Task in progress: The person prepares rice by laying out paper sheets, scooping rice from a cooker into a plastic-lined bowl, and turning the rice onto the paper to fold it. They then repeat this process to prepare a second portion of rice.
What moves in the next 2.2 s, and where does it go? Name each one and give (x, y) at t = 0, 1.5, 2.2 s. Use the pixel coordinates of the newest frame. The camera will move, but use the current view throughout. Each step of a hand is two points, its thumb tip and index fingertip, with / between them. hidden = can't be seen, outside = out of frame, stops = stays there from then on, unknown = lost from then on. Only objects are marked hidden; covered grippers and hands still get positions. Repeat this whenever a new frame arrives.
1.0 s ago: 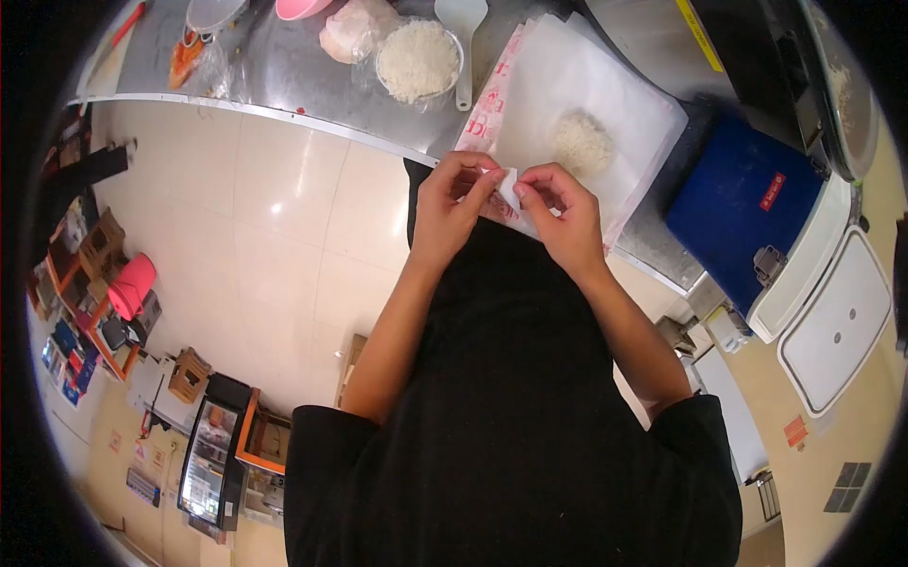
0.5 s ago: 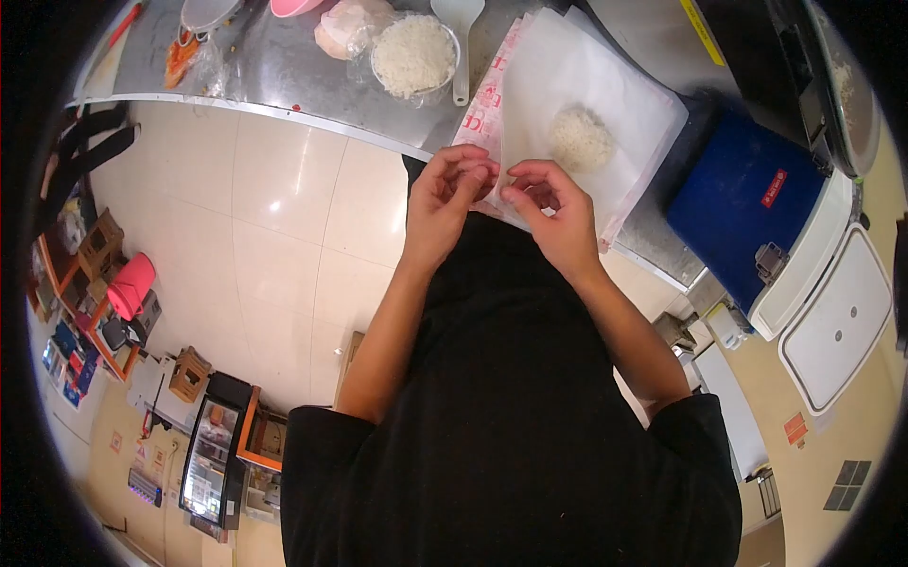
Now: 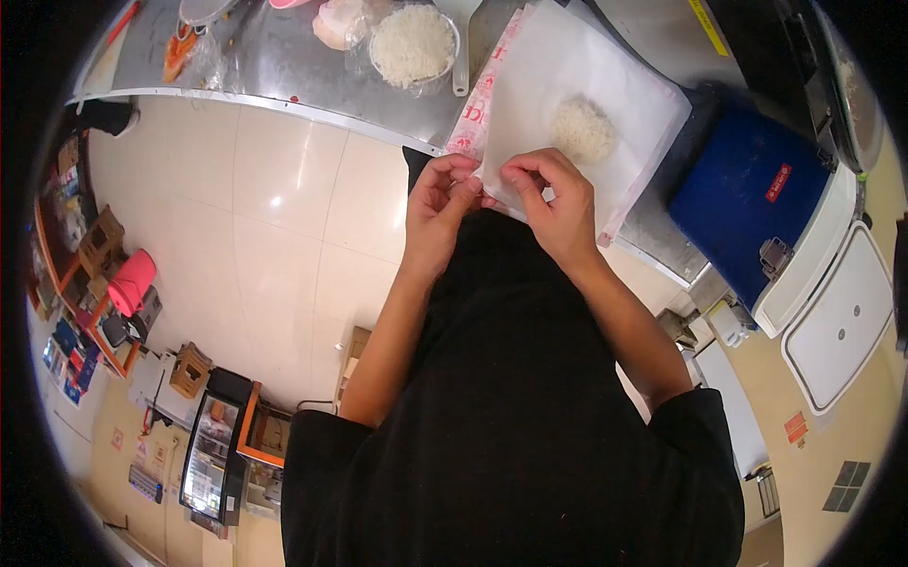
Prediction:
left hand: (477, 183)/(472, 160) (493, 168)/(493, 168) (492, 165)/(485, 179)
right hand: (511, 174)/(513, 168) (501, 194)/(507, 156) (518, 187)/(515, 173)

